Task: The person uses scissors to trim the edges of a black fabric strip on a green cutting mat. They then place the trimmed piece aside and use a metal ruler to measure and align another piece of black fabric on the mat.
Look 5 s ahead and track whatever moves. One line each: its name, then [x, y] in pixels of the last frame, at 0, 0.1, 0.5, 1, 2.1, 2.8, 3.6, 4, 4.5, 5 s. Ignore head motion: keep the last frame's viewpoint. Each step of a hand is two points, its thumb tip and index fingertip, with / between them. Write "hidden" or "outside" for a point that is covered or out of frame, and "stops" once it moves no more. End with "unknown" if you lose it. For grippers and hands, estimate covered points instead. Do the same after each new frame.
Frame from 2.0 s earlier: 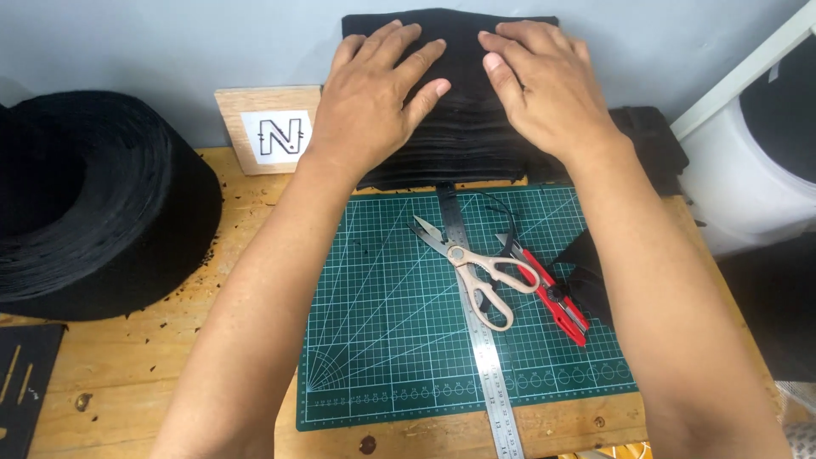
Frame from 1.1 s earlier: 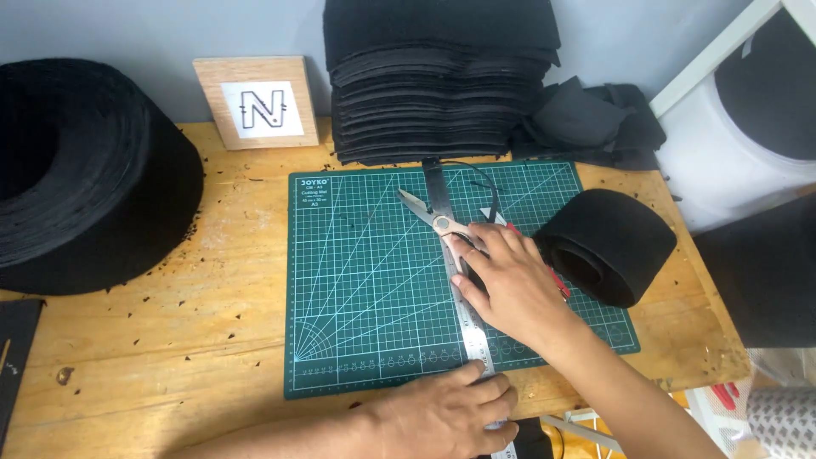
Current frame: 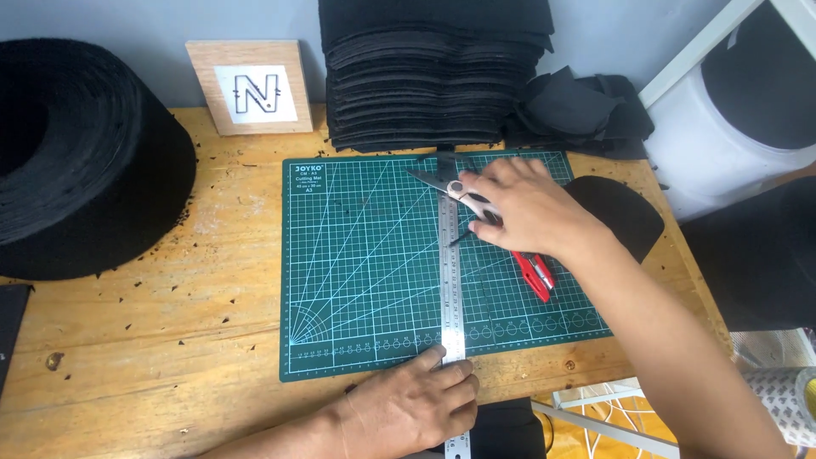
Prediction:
scissors with cream handles: [464, 195] [462, 195] [460, 192] [457, 186] [462, 167] stops
metal ruler: [451, 300] [451, 300] [450, 288] [450, 288] [450, 288] [450, 288] [450, 288] [456, 287] [471, 290] [499, 277]
rolled black fabric strip: [616, 217] [616, 217] [616, 217] [616, 217] [616, 217] [616, 217] [593, 225] [588, 226] [584, 223] [582, 223]
thin black fabric scrap: [463, 236] [463, 236] [463, 236] [480, 233] [487, 242] hidden hidden hidden hidden hidden
left hand: [447, 407]/[466, 404] [448, 408]/[467, 403] [450, 422]/[484, 375] [471, 238]/[465, 225] [527, 358]/[504, 328] [471, 325]/[465, 312] [430, 406]/[482, 360] [445, 412]/[475, 398] [496, 414]/[517, 392] [550, 406]/[581, 359]
right hand: [474, 232]/[460, 177] [476, 243]/[480, 163] [492, 237]/[490, 187] [502, 217]/[490, 187] [506, 258]/[498, 244] [612, 397]/[613, 370] [609, 260]/[624, 212] [608, 260]/[621, 213] stops

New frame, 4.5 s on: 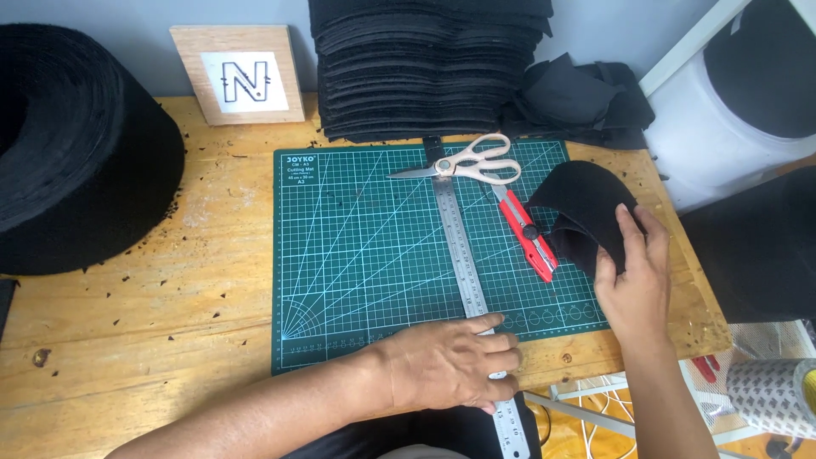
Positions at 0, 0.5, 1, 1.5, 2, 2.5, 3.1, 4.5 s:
metal ruler: [468, 283] [496, 270] [566, 252] [476, 276] [441, 286] [432, 283] [424, 280] [443, 276]
red utility knife: [525, 232] [525, 232] [525, 232] [525, 232] [525, 232] [527, 224] [516, 176] [524, 165]
rolled black fabric strip: [584, 214] [583, 214] [581, 187] [587, 215] [610, 221] [631, 220] [631, 220] [527, 246]
left hand: [493, 408]/[515, 387] [548, 402]/[581, 354] [637, 328]/[698, 268] [542, 389]/[556, 360] [468, 377]/[497, 377] [462, 380]/[479, 378] [445, 366]/[477, 363] [478, 353]/[438, 314]
right hand: [604, 252]/[617, 209] [605, 250]/[619, 209] [596, 248]/[606, 216] [614, 251]/[624, 210] [638, 243]/[636, 202] [529, 266]/[539, 227] [545, 186]/[534, 169] [557, 308]/[540, 254]

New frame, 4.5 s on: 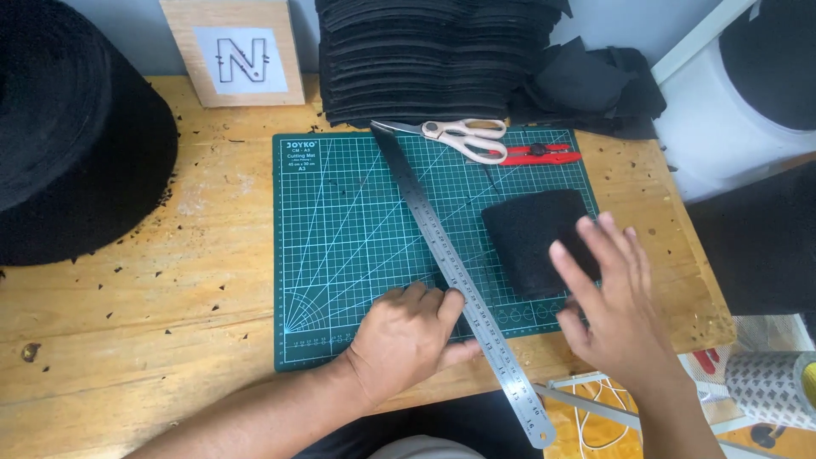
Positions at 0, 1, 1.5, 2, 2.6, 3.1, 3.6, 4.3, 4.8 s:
metal ruler: [453, 270] [504, 245] [514, 237] [470, 258] [399, 277] stops
rolled black fabric strip: [539, 240] [554, 225] [574, 232] [497, 260] [461, 272] [502, 258] [503, 266] [500, 266] [493, 267]
left hand: [486, 348]/[445, 308] [510, 268]/[493, 207] [521, 248]/[519, 231] [427, 237]/[425, 236] [365, 244]/[384, 233] [351, 250]/[384, 233] [344, 254]/[374, 234] [346, 259]/[352, 231] [336, 262]/[349, 230]
right hand: [567, 303]/[555, 248] [562, 336]/[551, 261] [580, 316]/[563, 243] [495, 352]/[502, 297] [524, 330]/[562, 281] [665, 291]/[628, 243] [673, 300]/[642, 239] [681, 290]/[657, 230] [640, 300]/[642, 255]

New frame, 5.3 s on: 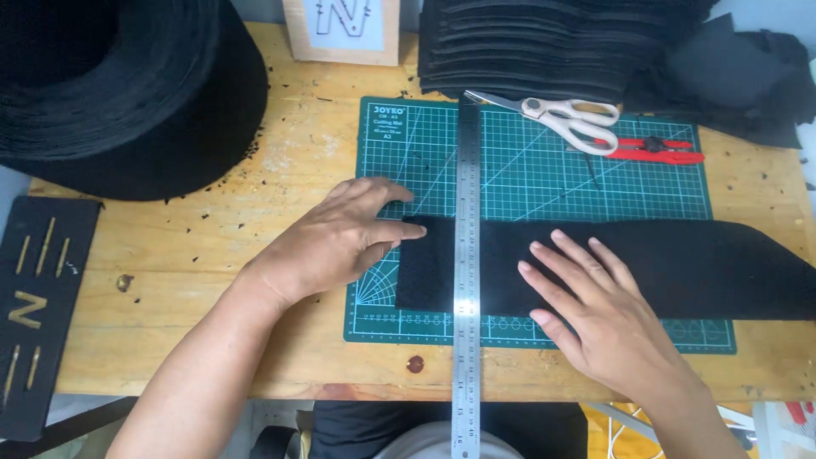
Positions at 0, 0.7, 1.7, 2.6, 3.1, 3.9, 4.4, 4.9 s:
rolled black fabric strip: [587, 268] [543, 270] [526, 281] [554, 284] [550, 281] [527, 284] stops
left hand: [393, 252]/[422, 238] [357, 277]/[404, 249] [358, 347]/[373, 295] [365, 347]/[372, 291] [361, 343]/[372, 288] [344, 329]/[365, 302] [342, 330]/[364, 304] [344, 317]/[379, 292]
right hand: [534, 318]/[519, 267] [520, 322]/[497, 285] [551, 332]/[536, 294] [504, 404]/[497, 343] [552, 329]/[547, 286] [576, 327]/[564, 293] stops

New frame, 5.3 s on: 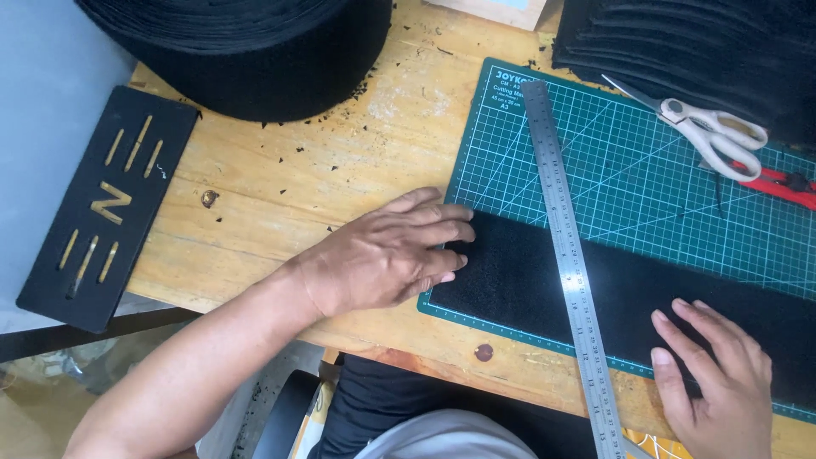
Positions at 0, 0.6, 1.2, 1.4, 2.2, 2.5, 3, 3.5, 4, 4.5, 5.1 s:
rolled black fabric strip: [625, 303] [624, 301] [652, 307] [654, 307] [640, 306] [634, 304] [625, 303] [624, 303] [625, 305] [643, 304] [664, 312]
left hand: [448, 283]/[462, 272] [444, 303]/[462, 268] [443, 305]/[461, 263] [442, 304]/[462, 263] [444, 301]/[464, 264] [440, 304]/[458, 271] [438, 302]/[458, 265] [434, 306]/[459, 263] [412, 304]/[456, 262] [439, 289]/[461, 264] [452, 297]/[477, 240]

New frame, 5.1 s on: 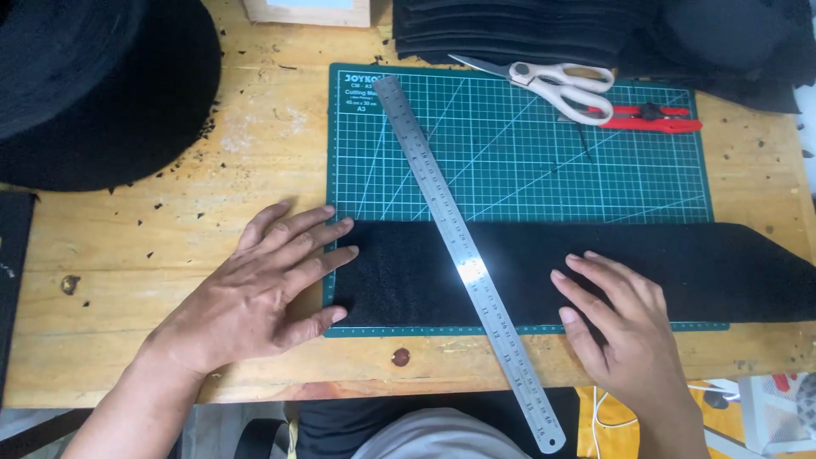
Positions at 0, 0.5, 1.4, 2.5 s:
rolled black fabric strip: [548, 273] [529, 274] [495, 280] [488, 278]
left hand: [344, 319]/[357, 254] [339, 320]/[350, 257] [323, 308]/[345, 257] [310, 290]/[328, 232]
right hand: [566, 315]/[553, 277] [572, 315]/[558, 278] [379, 322]/[349, 271] [381, 321]/[347, 274]

